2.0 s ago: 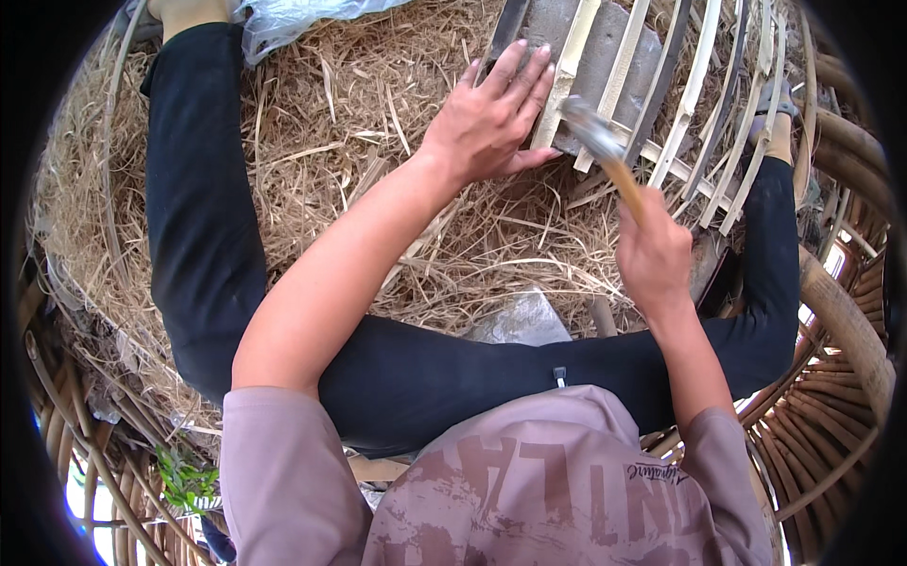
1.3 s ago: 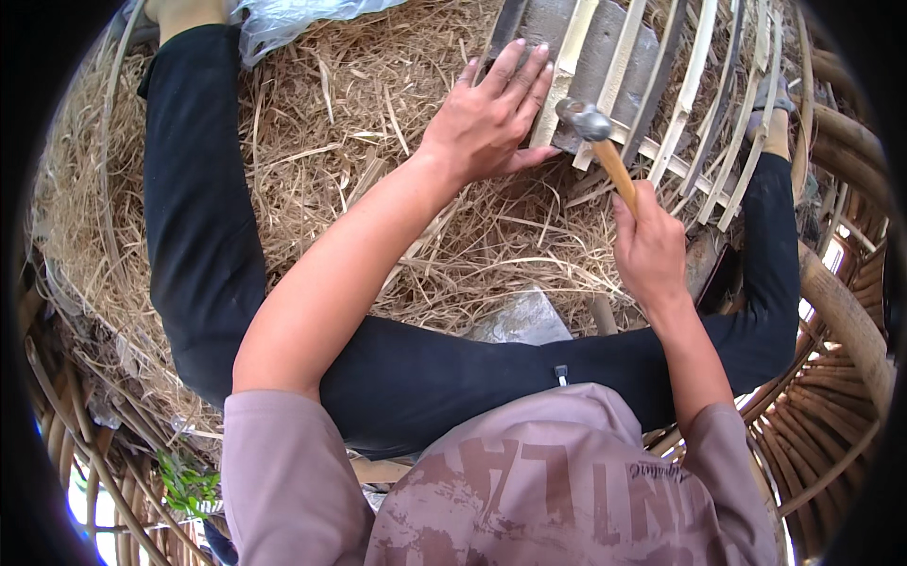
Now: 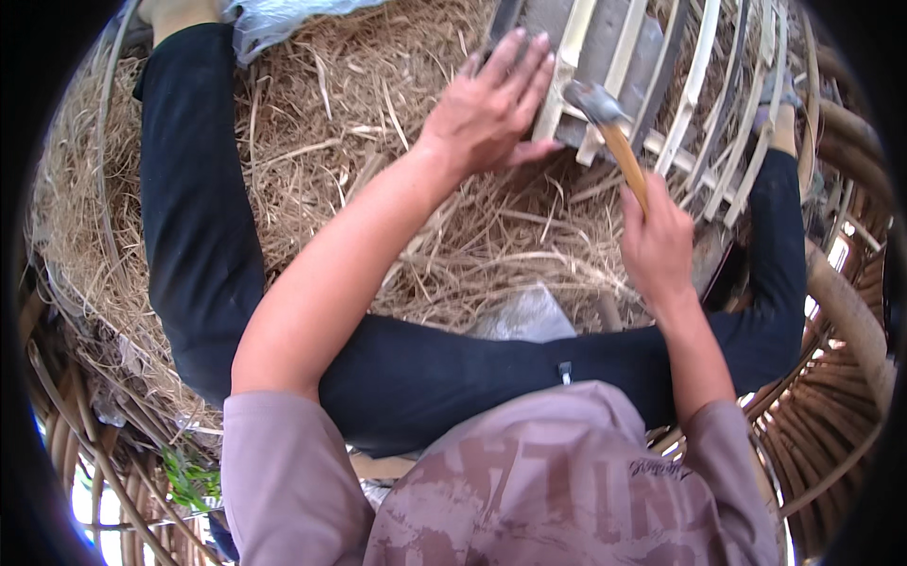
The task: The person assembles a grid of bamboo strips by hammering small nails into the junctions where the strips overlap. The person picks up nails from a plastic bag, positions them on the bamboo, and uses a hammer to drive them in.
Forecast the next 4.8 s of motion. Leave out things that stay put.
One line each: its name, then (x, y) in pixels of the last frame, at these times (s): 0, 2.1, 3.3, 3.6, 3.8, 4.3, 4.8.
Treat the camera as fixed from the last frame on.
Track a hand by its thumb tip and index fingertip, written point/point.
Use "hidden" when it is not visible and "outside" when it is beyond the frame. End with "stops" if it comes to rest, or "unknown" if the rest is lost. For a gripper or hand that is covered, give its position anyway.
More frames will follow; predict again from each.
hammer with wooden handle: (628, 161) (655, 173) (823, 371) (820, 365) (822, 367) (816, 354) (809, 346)
dark bamboo strip: (505, 17) (505, 17) outside outside outside outside outside
left hand: (563, 143)/(550, 61) (554, 145)/(547, 64) (449, 95)/(444, 90) (460, 97)/(452, 99) (476, 101)/(461, 111) (472, 101)/(459, 112) (475, 100)/(447, 83)
right hand: (638, 203)/(649, 200) (643, 190)/(652, 194) (821, 381)/(810, 371) (821, 375)/(808, 365) (819, 379)/(808, 366) (814, 365)/(803, 354) (808, 352)/(799, 343)

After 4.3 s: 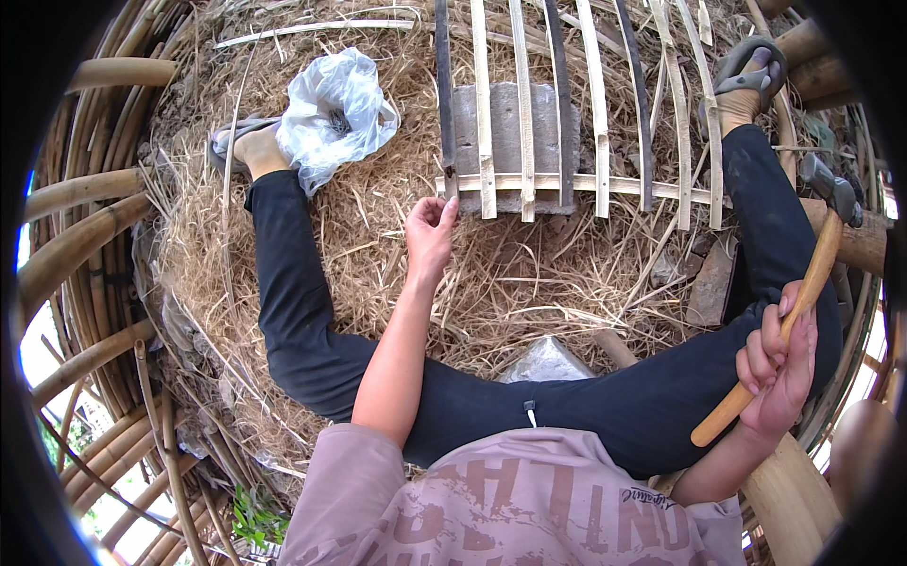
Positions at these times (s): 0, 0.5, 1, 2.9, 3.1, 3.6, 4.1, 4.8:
hammer with wooden handle: (808, 294) (796, 291) (794, 289) hidden hidden (757, 255) (714, 149) (701, 143)
left hand: (454, 200)/(450, 210) (456, 199)/(442, 191) (456, 198)/(443, 189) (455, 200)/(445, 191) (456, 201)/(442, 188) (464, 197)/(449, 181) stops
right hand: (810, 309)/(790, 304) (798, 298)/(781, 295) (795, 294)/(778, 291) unknown

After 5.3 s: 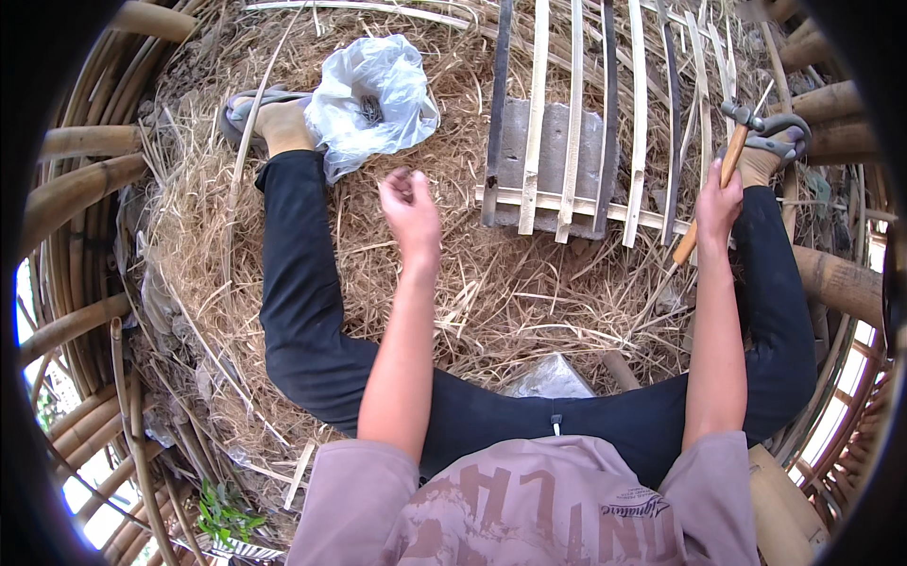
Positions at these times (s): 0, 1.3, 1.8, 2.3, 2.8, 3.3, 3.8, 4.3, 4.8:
hammer with wooden handle: (723, 175) (726, 181) (716, 169) (720, 174) (709, 174) (702, 174) (701, 173) (574, 231) (523, 241)
small metal nail: hidden hidden (402, 154) (480, 190) (485, 190) (485, 189) (489, 192) (449, 174) (486, 190)
left hand: (423, 170)/(412, 169) (367, 113)/(361, 114) (412, 158)/(407, 152) (475, 204)/(473, 190) (476, 196)/(481, 186) (480, 195)/(477, 188) (485, 198)/(482, 190) (451, 176)/(448, 173) (481, 193)/(479, 186)
right hand: (716, 160)/(716, 173) (721, 165)/(716, 173) (715, 154)/(709, 160) (718, 155)/(707, 157) (705, 152)/(694, 159) (696, 153)/(687, 160) (691, 156)/(683, 162) (561, 224)/(555, 218) (509, 236)/(513, 222)

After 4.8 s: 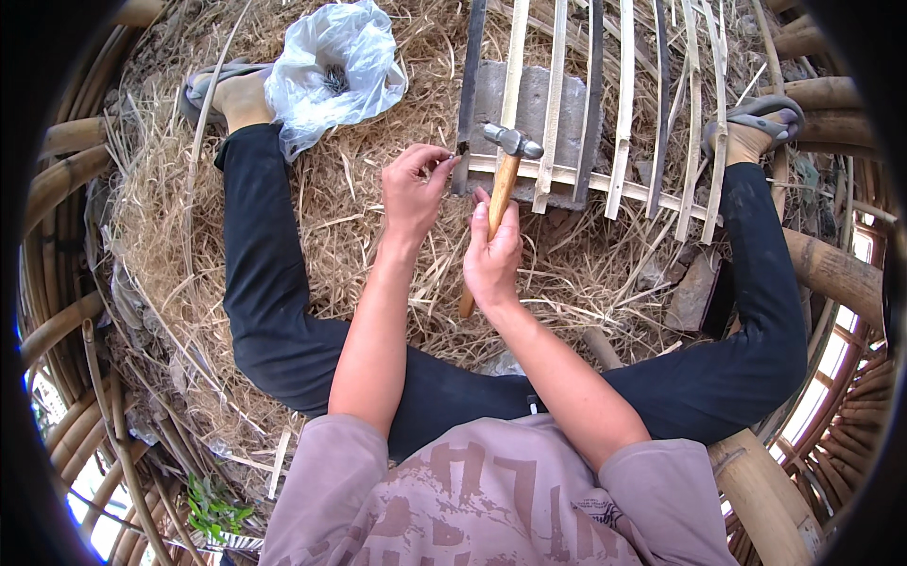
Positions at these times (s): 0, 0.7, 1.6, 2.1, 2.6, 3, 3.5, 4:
hammer with wooden handle: (496, 211) (487, 215) (486, 215) (488, 214) (487, 213) (488, 213) (489, 213) (514, 205)
right hand: (481, 206)/(485, 191) (472, 211)/(475, 196) (473, 208)/(475, 194) (474, 207)/(475, 193) (475, 206)/(477, 193) (475, 205)/(477, 193) (476, 204)/(476, 194) (500, 199)/(500, 184)

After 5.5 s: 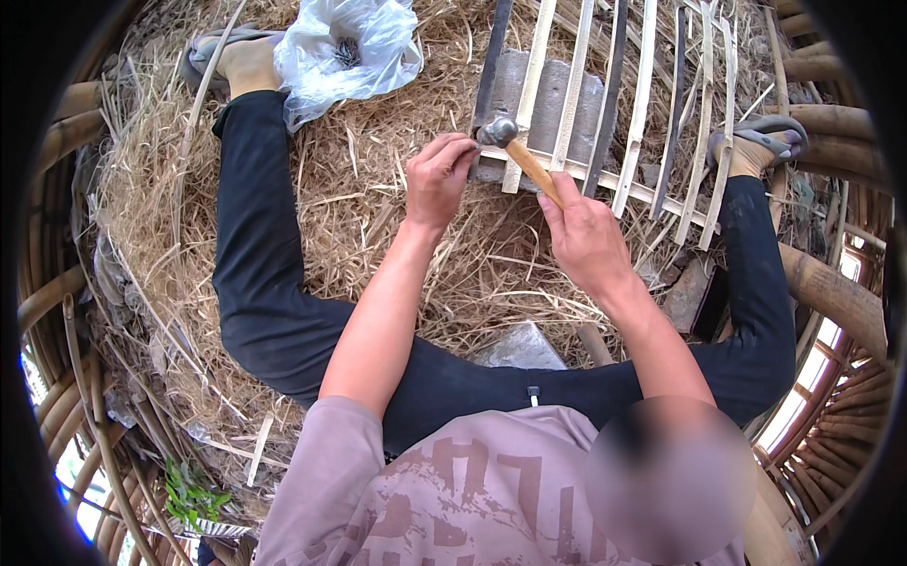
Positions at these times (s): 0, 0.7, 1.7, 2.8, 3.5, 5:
hammer with wooden handle: (550, 187) (540, 194) (534, 197) (548, 190) (553, 192) (539, 198)
left hand: (474, 149)/(473, 142) (472, 152)/(471, 142) (475, 148)/(473, 140) (477, 149)/(475, 140) (466, 162)/(458, 162) (473, 167)/(466, 176)
right hand: (545, 196)/(554, 187) (533, 205)/(542, 195) (532, 212)/(545, 206) (536, 198)/(548, 202) (542, 196)/(554, 204) (529, 206)/(539, 207)

